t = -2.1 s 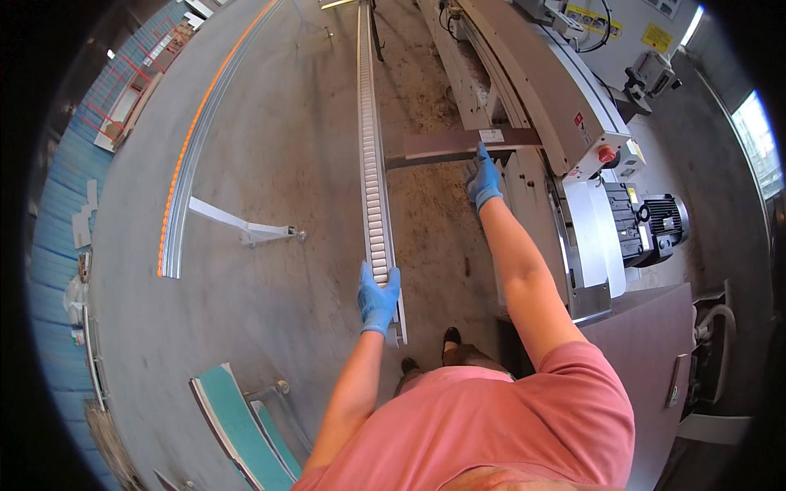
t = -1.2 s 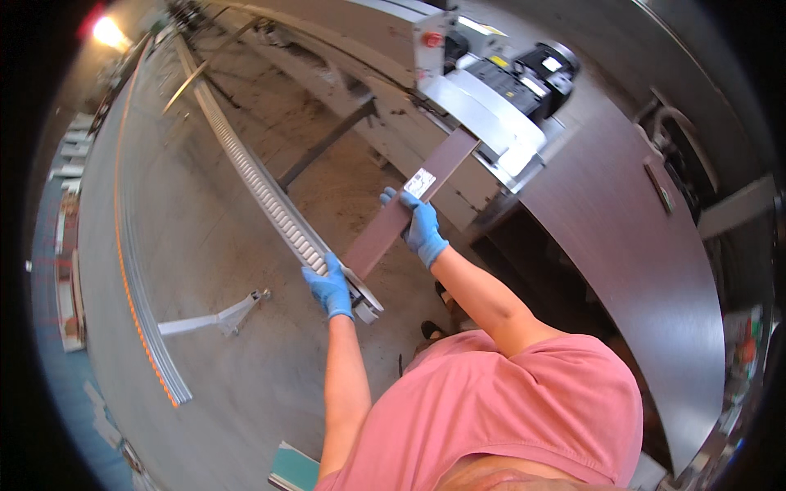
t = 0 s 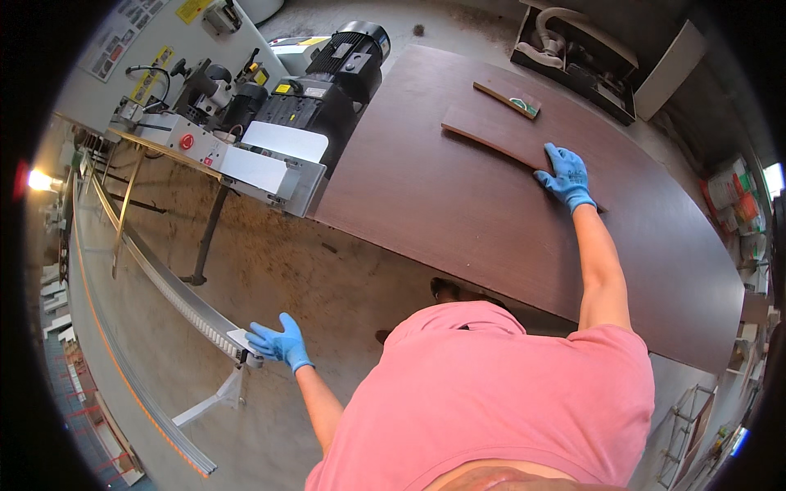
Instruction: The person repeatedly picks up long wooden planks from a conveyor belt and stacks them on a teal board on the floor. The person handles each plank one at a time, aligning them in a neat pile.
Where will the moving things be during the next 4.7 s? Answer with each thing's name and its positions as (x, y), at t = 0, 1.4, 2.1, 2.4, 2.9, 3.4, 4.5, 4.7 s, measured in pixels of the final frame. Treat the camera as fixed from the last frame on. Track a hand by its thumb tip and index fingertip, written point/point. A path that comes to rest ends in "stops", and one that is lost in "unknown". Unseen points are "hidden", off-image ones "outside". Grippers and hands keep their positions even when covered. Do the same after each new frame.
short brown wooden plank: (518, 145) (533, 152) stops
long brown plank with end label: (125, 209) (125, 209) (125, 209) (125, 209) (125, 209) (212, 265) (389, 267) (482, 252)
left hand: (281, 316)/(249, 324) (279, 300)/(246, 302) (240, 299)/(213, 299) unknown
right hand: (537, 171)/(548, 144) (413, 217)/(419, 193) (420, 211)/(426, 190) (422, 210)/(427, 189) (422, 210)/(428, 190) (422, 211)/(429, 191) (433, 295)/(427, 253) (524, 278)/(533, 245)

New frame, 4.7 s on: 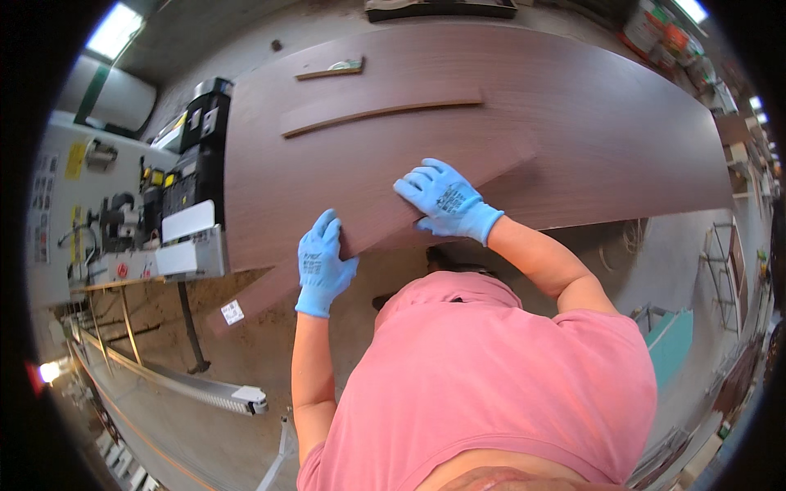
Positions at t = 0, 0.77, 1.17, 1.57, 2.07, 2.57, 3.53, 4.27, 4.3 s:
short brown wooden plank: (381, 103) (381, 103) (358, 113) (326, 140) (343, 108) (356, 121) (344, 131) (370, 115) (369, 114)
long brown plank with end label: (381, 218) (420, 201) (408, 198) stops
short brown wooden plank: (129, 325) (129, 325) (129, 325) (129, 325) (129, 325) (129, 325) (205, 307) (243, 334) (246, 332)
left hand: (350, 256)/(338, 222) (441, 206)/(419, 170) (350, 208)/(319, 202) (313, 141)/(317, 135) (314, 157)/(317, 127) (214, 326)/(179, 337) (199, 319)/(189, 315) (237, 351)/(221, 338) (238, 347)/(221, 333)
right hand: (415, 223)/(399, 189) (430, 118)/(428, 83) (417, 115)/(409, 82) (424, 161)/(409, 119) (316, 136)/(288, 121) (411, 127)/(416, 88) (397, 146)/(412, 101) (402, 126)/(413, 92) (399, 124)/(408, 90)

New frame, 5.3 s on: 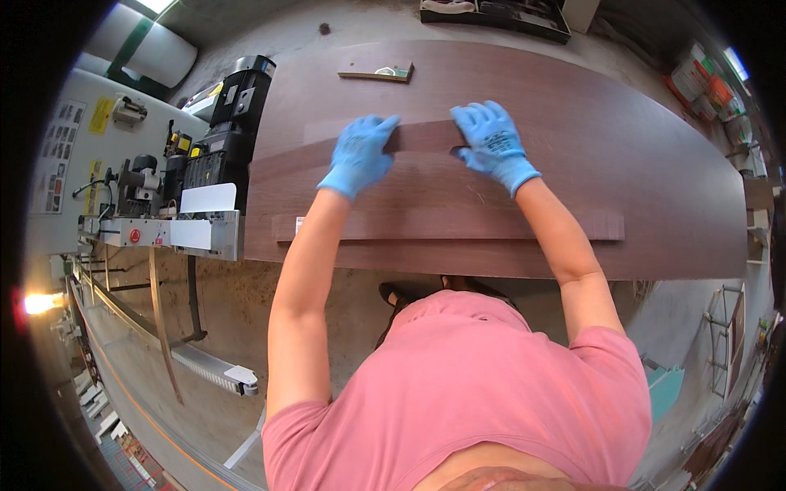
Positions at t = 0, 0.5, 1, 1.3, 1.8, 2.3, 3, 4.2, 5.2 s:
long drilled brown plank with label: (160, 325) (160, 325) (184, 339) (191, 332) (209, 332) (271, 306) (470, 220) (453, 201) (453, 201)
left hand: (384, 156)/(393, 120) (368, 146)/(347, 114) (215, 315)/(185, 315) (212, 323)/(185, 315) (219, 333)/(207, 326) (274, 322)/(255, 293) (507, 235)/(515, 198) (217, 276)/(188, 275) (213, 293)/(201, 287)
right hand: (453, 150)/(452, 112) (485, 140)/(482, 109) (419, 203)/(408, 154) (396, 238)/(392, 203) (412, 226)/(400, 196) (354, 282)/(334, 244) (554, 236)/(558, 196) (438, 213)/(421, 164) (393, 227)/(391, 186)

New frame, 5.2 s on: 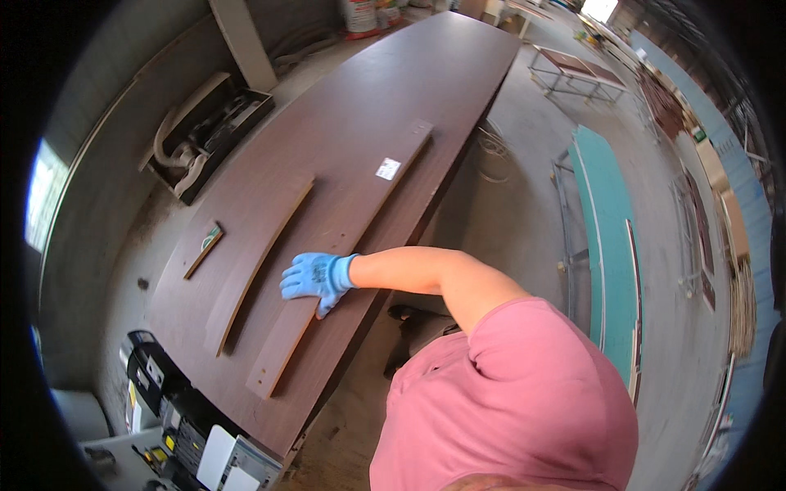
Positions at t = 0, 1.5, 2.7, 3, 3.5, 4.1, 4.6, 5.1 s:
short brown wooden plank: hidden (268, 218) (248, 257) stops
long drilled brown plank: outside outside outside outside outside outside (302, 450) (326, 217)
left hand: outside (256, 278)/(234, 250) outside outside outside outside outside (312, 327)/(280, 298)
right hand: (321, 314)/(287, 296) (300, 187)/(298, 171) (286, 273)/(249, 256) (313, 332)/(281, 315) (309, 318)/(280, 314) (309, 435)/(282, 424) (328, 452)/(312, 456) (345, 251)/(319, 233)

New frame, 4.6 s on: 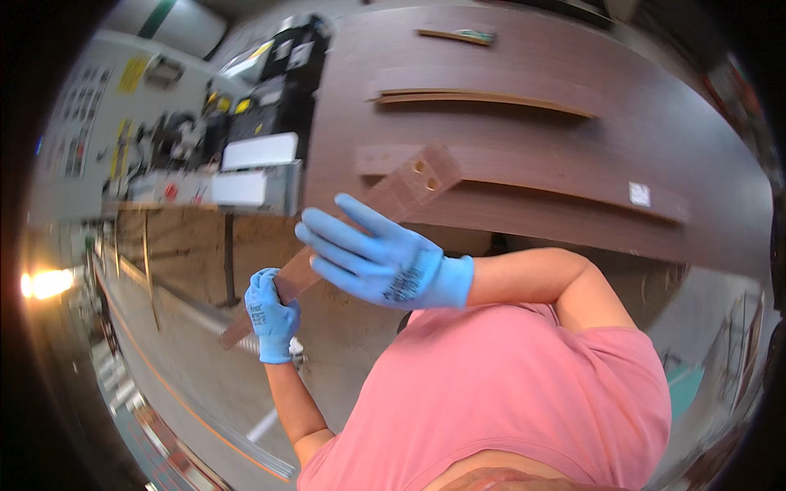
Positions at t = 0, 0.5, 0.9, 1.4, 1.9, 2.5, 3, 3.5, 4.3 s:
long drilled brown plank: (332, 245) (601, 177) (622, 182) (538, 170) (505, 169) (492, 162) stops
long drilled brown plank with label: (149, 270) (149, 270) (149, 270) (149, 270) (149, 270) (149, 270) (167, 322) (195, 314) (416, 205)
left hand: (283, 294)/(278, 275) (464, 188)/(477, 143) (576, 202)/(590, 162) (585, 201)/(588, 181) (428, 202)/(399, 172) (278, 288)/(252, 285) (246, 294)/(218, 288) (246, 295)/(236, 289) (353, 261)/(336, 225)
right hand: (346, 276)/(332, 264) (557, 193)/(564, 158) (633, 212)/(639, 182) (638, 217)/(641, 174) (522, 189)/(503, 139) (533, 173)/(518, 127) (538, 174)/(523, 128) (536, 175)/(522, 131) (482, 223)/(480, 176)

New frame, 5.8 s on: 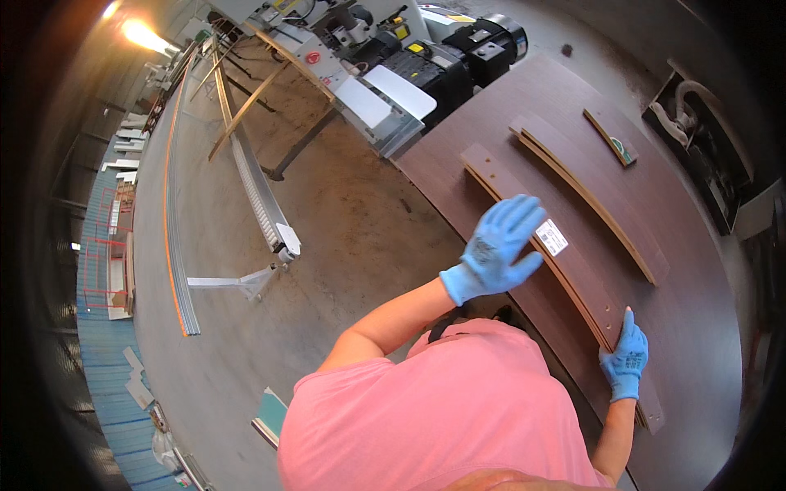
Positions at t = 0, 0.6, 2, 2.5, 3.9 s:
long brown plank with end label: (243, 110) (243, 110) (263, 147) (273, 160) (631, 329)
left hand: (538, 256)/(542, 210) (368, 206)/(351, 180) (297, 171)/(281, 149) (306, 183)/(302, 174) (584, 314)/(612, 297)
right hand: (610, 346)/(632, 306) (540, 292)/(555, 249) (500, 269)/(494, 238) (497, 268)/(493, 238) (618, 379)/(646, 356)

